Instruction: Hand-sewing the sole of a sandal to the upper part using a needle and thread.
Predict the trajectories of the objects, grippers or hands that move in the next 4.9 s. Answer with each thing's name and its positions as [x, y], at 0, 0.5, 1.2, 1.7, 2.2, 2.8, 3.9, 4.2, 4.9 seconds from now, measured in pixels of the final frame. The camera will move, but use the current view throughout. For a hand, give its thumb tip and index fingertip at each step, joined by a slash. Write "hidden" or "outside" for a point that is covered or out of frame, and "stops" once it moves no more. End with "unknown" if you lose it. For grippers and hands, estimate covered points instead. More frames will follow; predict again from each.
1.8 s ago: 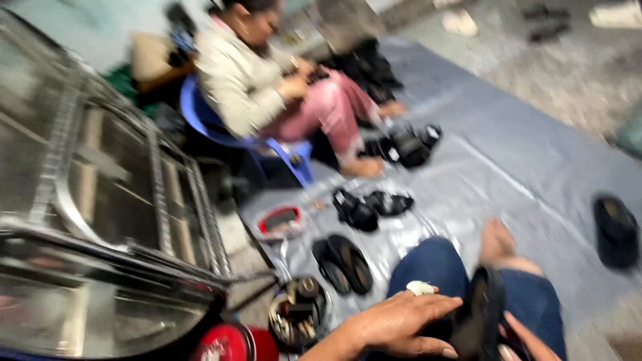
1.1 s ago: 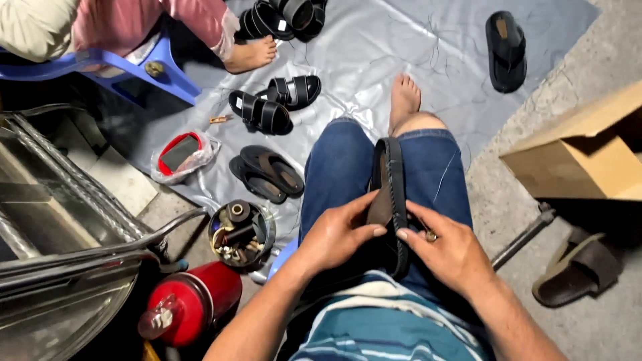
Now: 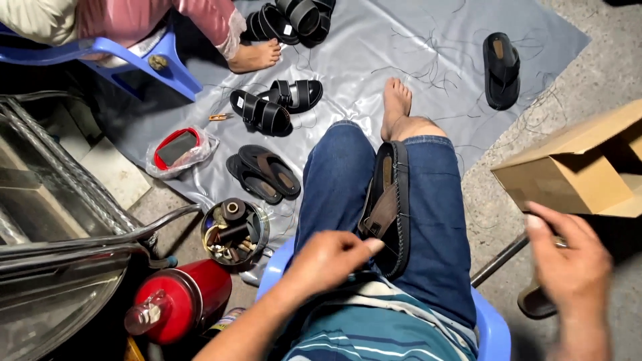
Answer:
black flip-flop with brown strap: [387, 209] [389, 204] [396, 206] [394, 200] [393, 198] [391, 193] [391, 190] stops
sewing awl with brass collar: [558, 242] [508, 212] [440, 173] [433, 216] [424, 206] [426, 208] hidden hidden [426, 207]
thin sewing thread: [431, 217] [379, 227] [339, 202] [329, 204] [318, 206] hidden hidden hidden hidden
left hand: [379, 243]/[365, 265] [396, 243]/[400, 252] [189, 195]/[178, 174] [391, 217]/[386, 199] [390, 211]/[386, 212] [398, 214]/[392, 212] unknown
right hand: [533, 223]/[534, 204] [392, 167]/[397, 133] [416, 171]/[424, 137] [431, 220]/[414, 208] [431, 211]/[411, 202] [429, 219]/[409, 203] [418, 215]/[404, 201] [417, 220]/[404, 212] [418, 213]/[408, 198]

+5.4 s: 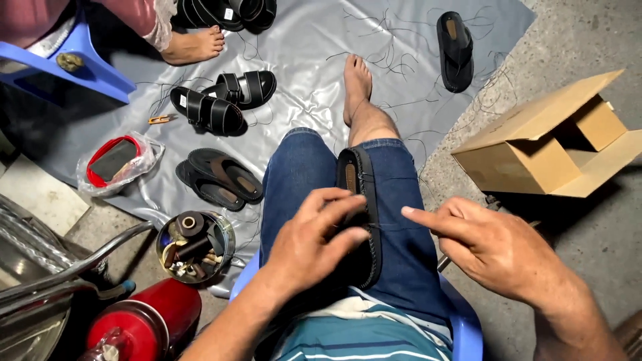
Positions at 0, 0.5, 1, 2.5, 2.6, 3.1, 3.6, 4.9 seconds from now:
black flip-flop with brown strap: [361, 216] [356, 189] [359, 189] [359, 218] [359, 218] [359, 215] [356, 218] [357, 202]
sewing awl with brass collar: [433, 230] [428, 229] [419, 230] [419, 233] [416, 229] [418, 230] [449, 269] [404, 235]
thin sewing thread: [393, 228] [393, 224] hidden [378, 225] [380, 224] [374, 227] [304, 232] [291, 239]
left hand: [362, 237]/[361, 198] [383, 240]/[375, 225] [377, 225]/[384, 225] [310, 243]/[318, 246] [250, 222]/[266, 227] [347, 219]/[354, 204] [220, 196]/[238, 205] [379, 243]/[374, 234]
right hand: [443, 242]/[403, 212] [443, 242]/[403, 219] [393, 242]/[382, 201] [394, 232]/[390, 223] [389, 226]/[385, 220] [387, 223]/[381, 221] [436, 254]/[415, 233] [401, 238]/[383, 220]

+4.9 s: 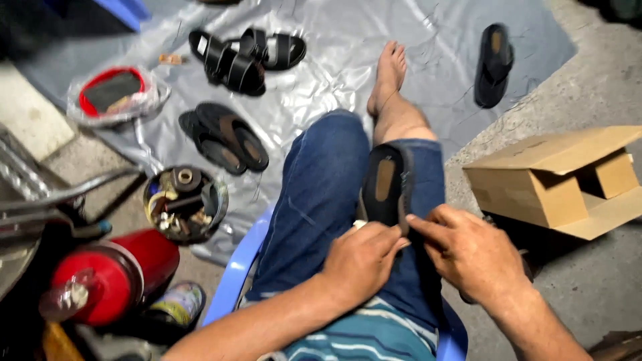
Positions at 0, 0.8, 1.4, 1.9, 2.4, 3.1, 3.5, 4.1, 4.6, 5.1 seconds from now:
black flip-flop with brown strap: [387, 196] [381, 190] [402, 199] [404, 200] [397, 212] [395, 208] [394, 206] [397, 209] [394, 208] [388, 210]
sewing awl with brass collar: [426, 239] [421, 225] [439, 235] [439, 230] [432, 236] [425, 229] [460, 229] [479, 262] [432, 244] [447, 235]
thin sewing thread: [313, 219] [309, 223] [325, 229] [327, 227] [370, 230] [377, 216] [420, 223] [418, 228] [399, 228] [405, 238]
left hand: [404, 242]/[400, 232] [396, 231]/[394, 223] [416, 248]/[417, 235] [418, 253]/[420, 237] [349, 234]/[357, 231] [382, 217]/[378, 200] [367, 220]/[413, 205] [411, 233]/[411, 223] [390, 244]/[395, 236] [362, 222]/[377, 204]
right hand: [422, 241]/[407, 219] [423, 226]/[412, 217] [440, 236]/[429, 227] [434, 232]/[431, 226] [431, 243]/[422, 227] [421, 232]/[413, 221] [475, 246]/[450, 220] [442, 273]/[438, 213] [415, 239]/[413, 237] [452, 224]/[462, 201]

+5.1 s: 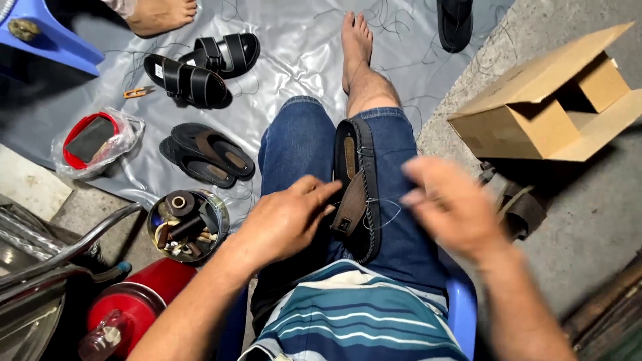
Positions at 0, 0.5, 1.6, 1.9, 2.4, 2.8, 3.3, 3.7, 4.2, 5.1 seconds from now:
sewing awl with brass collar: [426, 198] [413, 195] [389, 200] [391, 197] [381, 199] [382, 199] [441, 197] [445, 207] [415, 201] [418, 197]
thin sewing thread: [389, 211] [372, 197] [316, 193] [273, 202] [337, 205] [346, 193] [392, 197] [390, 201] [375, 207] [376, 196]
left hand: [329, 209]/[342, 187] [263, 166]/[282, 171] [282, 181]/[287, 154] [359, 214]/[350, 208] [330, 213]/[335, 207] [341, 194]/[345, 181] [338, 197]/[344, 177] [372, 201]/[375, 194] [363, 219]/[363, 209] [315, 178]/[335, 168]
right hand: [429, 186]/[432, 161] [384, 192]/[380, 188] [402, 205]/[375, 192] [398, 209]/[374, 192] [378, 205]/[370, 197] [379, 202]/[373, 195] [453, 209]/[409, 179] [413, 233]/[396, 177] [403, 203]/[401, 200] [389, 191]/[383, 185]

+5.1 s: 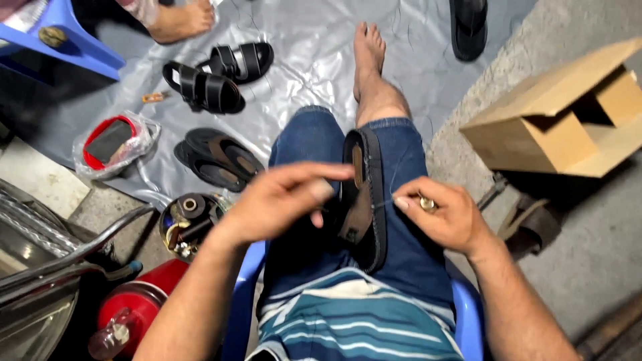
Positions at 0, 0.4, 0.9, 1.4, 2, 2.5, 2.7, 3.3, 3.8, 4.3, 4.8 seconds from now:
black flip-flop with brown strap: [363, 201] [366, 191] [361, 199] [364, 194] [360, 179] [357, 177] [359, 186] [366, 189] [367, 189] [369, 184] [365, 194]
sewing awl with brass collar: [426, 204] [422, 200] [513, 186] [402, 201] [402, 201] [391, 194] [391, 195] [396, 197] [417, 205] [463, 211] [416, 210]
thin sewing thread: [383, 203] [393, 175] [315, 204] [302, 215] [287, 228] [286, 225] [306, 213] [356, 185] [391, 198] [407, 197] [382, 206]
left hand: [322, 185]/[341, 175] [351, 187]/[364, 174] [256, 186]/[258, 168] [355, 215]/[356, 200] [385, 220]/[383, 206] [379, 215]/[378, 201] [354, 213]/[358, 202] [351, 191]/[354, 177] [348, 211]/[389, 181] [389, 210]/[391, 201] [369, 224]/[372, 217]
right hand: [396, 197]/[391, 191] [392, 192]/[387, 188] [508, 189]/[496, 167] [410, 206]/[381, 193] [408, 201]/[389, 193] [391, 194]/[385, 188] [391, 199]/[386, 190] [392, 202]/[385, 188] [435, 216]/[403, 187] [429, 231]/[413, 186] [398, 213]/[401, 206]

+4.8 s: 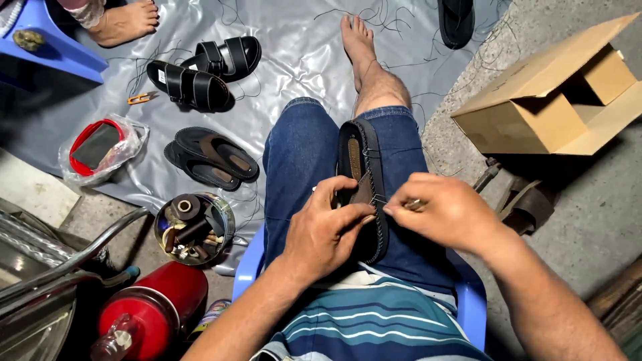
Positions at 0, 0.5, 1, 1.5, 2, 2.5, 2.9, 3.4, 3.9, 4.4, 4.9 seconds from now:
sewing awl with brass collar: [412, 205] [428, 193] [423, 189] [441, 177] [399, 198] [390, 196] [388, 199] [391, 198] [390, 198] [410, 205] [459, 203]
thin sewing thread: [379, 202] [389, 207] [380, 194] [329, 198] [307, 203] [287, 207] [346, 200] [340, 183] [359, 192] [380, 195] [400, 196]
left hand: [367, 220]/[370, 213] [334, 211]/[347, 188] [337, 192]/[354, 171] [285, 179]/[290, 185] [359, 210]/[357, 192] [367, 208]/[372, 200] [336, 205]/[343, 204] [325, 189]/[331, 180] [351, 195]/[357, 186] [337, 203]/[380, 178] [387, 199]/[389, 190]
right hand: [395, 208]/[397, 201] [422, 192]/[424, 170] [393, 189]/[386, 185] [418, 190]/[406, 162] [405, 200]/[377, 189] [384, 204]/[378, 190] [383, 199]/[375, 194] [387, 201]/[379, 191] [384, 201]/[377, 192] [425, 211]/[394, 186] [422, 224]/[403, 178]

